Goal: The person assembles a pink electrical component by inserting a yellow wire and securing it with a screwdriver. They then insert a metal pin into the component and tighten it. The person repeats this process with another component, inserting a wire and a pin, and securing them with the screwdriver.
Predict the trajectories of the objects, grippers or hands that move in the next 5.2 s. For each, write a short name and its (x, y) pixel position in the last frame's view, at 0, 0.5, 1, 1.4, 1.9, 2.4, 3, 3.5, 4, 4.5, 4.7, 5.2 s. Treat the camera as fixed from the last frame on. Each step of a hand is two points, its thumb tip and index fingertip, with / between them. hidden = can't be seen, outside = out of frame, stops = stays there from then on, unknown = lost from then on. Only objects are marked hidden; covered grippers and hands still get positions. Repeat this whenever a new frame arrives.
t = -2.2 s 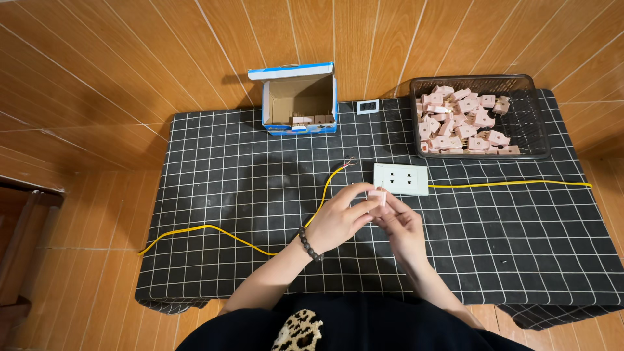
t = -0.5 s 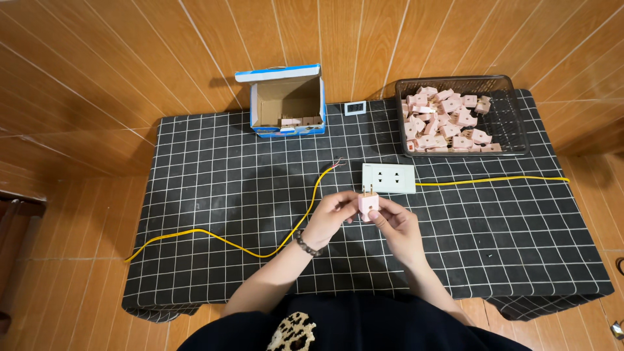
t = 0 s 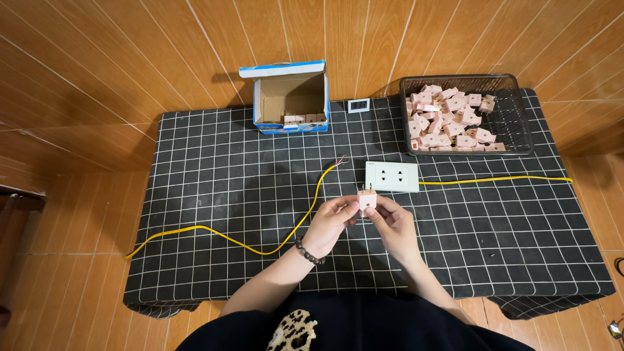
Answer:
yellow and blue screwdriver: (338, 219) (338, 219) (338, 219) (341, 216) (317, 211) (334, 232) (339, 232) (346, 219) (350, 214) (353, 209) (357, 213) (356, 203)
left hand: (358, 204)/(364, 198) (354, 204)/(359, 201) (344, 201)/(344, 192) (337, 227)/(344, 210) (310, 213)/(319, 206) (334, 240)/(334, 229) (349, 240)/(330, 236) (349, 221)/(361, 210) (363, 229)/(384, 224) (354, 213)/(363, 211) (368, 218)/(377, 211) (361, 207)/(388, 201)
right hand: (367, 209)/(364, 198) (360, 209)/(358, 201) (364, 208)/(361, 200) (368, 205)/(367, 198) (374, 212)/(377, 201) (370, 218)/(374, 202) (365, 219)/(369, 207) (360, 215)/(367, 204) (364, 212)/(370, 201) (365, 211)/(372, 205) (363, 211)/(369, 202) (363, 208)/(369, 199)

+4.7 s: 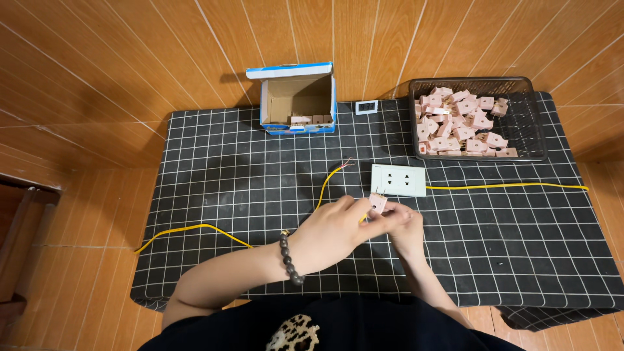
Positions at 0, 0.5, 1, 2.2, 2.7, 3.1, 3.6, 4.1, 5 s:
pink two-pin plug: (377, 204) (379, 201) (378, 200) (378, 197) (370, 202) (367, 176) (300, 105) hidden hidden
yellow and blue screwdriver: (363, 217) (362, 207) (360, 212) (358, 208) (327, 223) (311, 231) (328, 251) (330, 248) (330, 246)
left hand: (374, 223)/(383, 217) (367, 211)/(394, 206) (363, 214)/(378, 212) (359, 211)/(382, 208) (352, 216)/(370, 221) (306, 228)/(312, 219) (327, 251)/(329, 245) (330, 247)/(331, 244) (330, 245)/(331, 242)
right hand: (369, 214)/(375, 205) (369, 211)/(375, 202) (373, 211)/(380, 206) (370, 206)/(377, 197) (363, 214)/(370, 204) (370, 178)/(366, 177) (302, 110)/(303, 103) (282, 116)/(291, 116) (288, 127)/(297, 125)

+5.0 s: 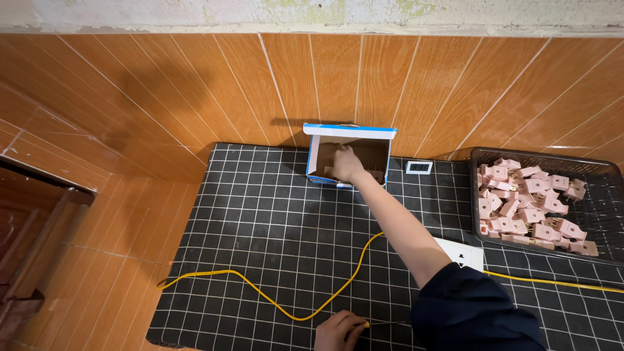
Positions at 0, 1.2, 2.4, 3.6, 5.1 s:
pink two-pin plug: hidden hidden (525, 234) (441, 291) (418, 280)
yellow and blue screwdriver: (365, 325) (360, 322) (356, 309) (406, 338) (388, 315)
left hand: (365, 323)/(366, 320) (360, 322)/(363, 318) (361, 318)/(356, 303) outside/(409, 333) (385, 324)/(390, 310)
right hand: (329, 175)/(339, 175) (486, 188)/(482, 166) (513, 250)/(521, 229) (450, 308)/(439, 276) (425, 288)/(421, 267)

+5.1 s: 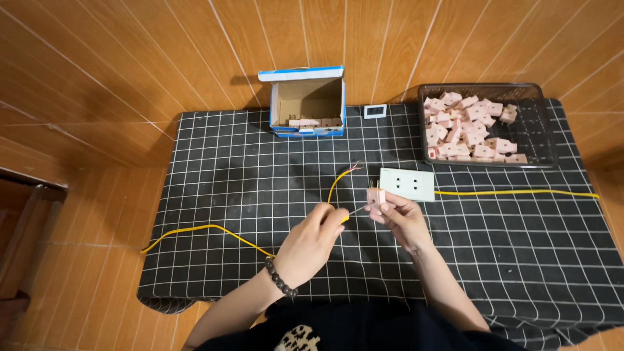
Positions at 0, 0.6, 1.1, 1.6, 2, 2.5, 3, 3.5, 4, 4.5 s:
pink two-pin plug: (375, 201) (378, 185) (381, 187) (367, 190) (355, 195) (353, 198) (365, 192) (377, 185) (374, 180) (382, 168)
yellow and blue screwdriver: (343, 218) (341, 212) (342, 214) (299, 263) (301, 265) (300, 264) (300, 263) (298, 265) (311, 219) (324, 176)
left hand: (341, 226)/(345, 214) (346, 222)/(341, 205) (346, 220)/(338, 212) (301, 274)/(309, 265) (298, 270)/(310, 269) (297, 272)/(309, 268) (303, 277)/(307, 268) (300, 276)/(308, 267) (309, 232)/(308, 216) (323, 184)/(321, 174)
right hand: (381, 206)/(378, 190) (383, 192)/(373, 177) (383, 195)/(374, 176) (367, 199)/(361, 180) (357, 204)/(350, 186) (355, 208)/(348, 188) (367, 202)/(359, 182) (379, 195)/(371, 176) (379, 188)/(368, 174) (389, 174)/(377, 157)

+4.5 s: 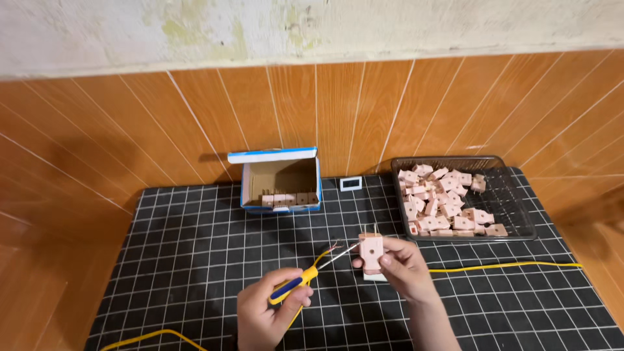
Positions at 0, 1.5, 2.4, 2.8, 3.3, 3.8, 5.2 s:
pink two-pin plug: (371, 252) (382, 228) (380, 234) (375, 231) (375, 230) (365, 234) (352, 257)
yellow and blue screwdriver: (306, 276) (327, 263) (316, 265) (317, 261) (318, 264) (317, 256) (308, 270)
left hand: (305, 288)/(302, 273) (319, 277)/(323, 261) (301, 265)/(310, 257) (306, 267)/(312, 257) (311, 268)/(311, 261) (311, 252)/(312, 248) (299, 262)/(306, 266)
right hand: (381, 261)/(363, 237) (386, 241)/(383, 219) (386, 250)/(380, 228) (378, 245)/(372, 227) (379, 245)/(372, 225) (366, 244)/(366, 225) (355, 266)/(357, 251)

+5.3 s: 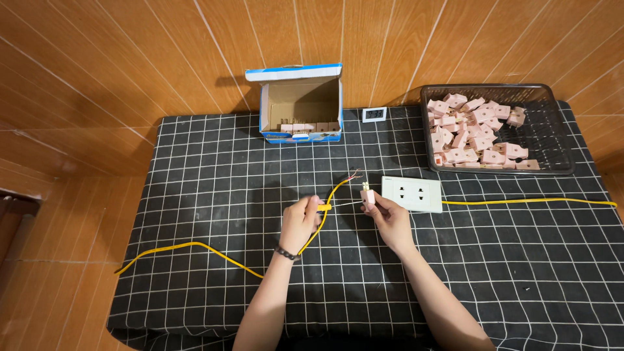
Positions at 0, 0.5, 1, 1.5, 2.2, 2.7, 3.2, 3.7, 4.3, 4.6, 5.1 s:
pink two-pin plug: (368, 197) (364, 200) (358, 205) (371, 197) (372, 195) (371, 196) (372, 197) (372, 196) (373, 195) (369, 197) (360, 206)
yellow and blue screwdriver: (324, 208) (318, 209) (311, 206) (321, 205) (334, 217) (331, 214) (327, 214) (326, 214) (327, 209) (325, 212) (314, 210)
left hand: (317, 198)/(324, 205) (313, 198)/(317, 204) (305, 195)/(310, 202) (324, 209)/(320, 200) (336, 222)/(333, 216) (328, 217)/(328, 213) (315, 208)/(322, 210) (315, 206)/(324, 212) (329, 215)/(329, 197) (316, 205)/(324, 209) (314, 202)/(309, 202)
right hand: (370, 204)/(372, 192) (364, 208)/(368, 194) (358, 213)/(359, 204) (377, 198)/(370, 194) (379, 199)/(374, 190) (373, 203)/(373, 191) (374, 205)/(377, 192) (373, 204)/(374, 191) (374, 203)/(377, 191) (370, 205)/(373, 193) (364, 207)/(362, 200)

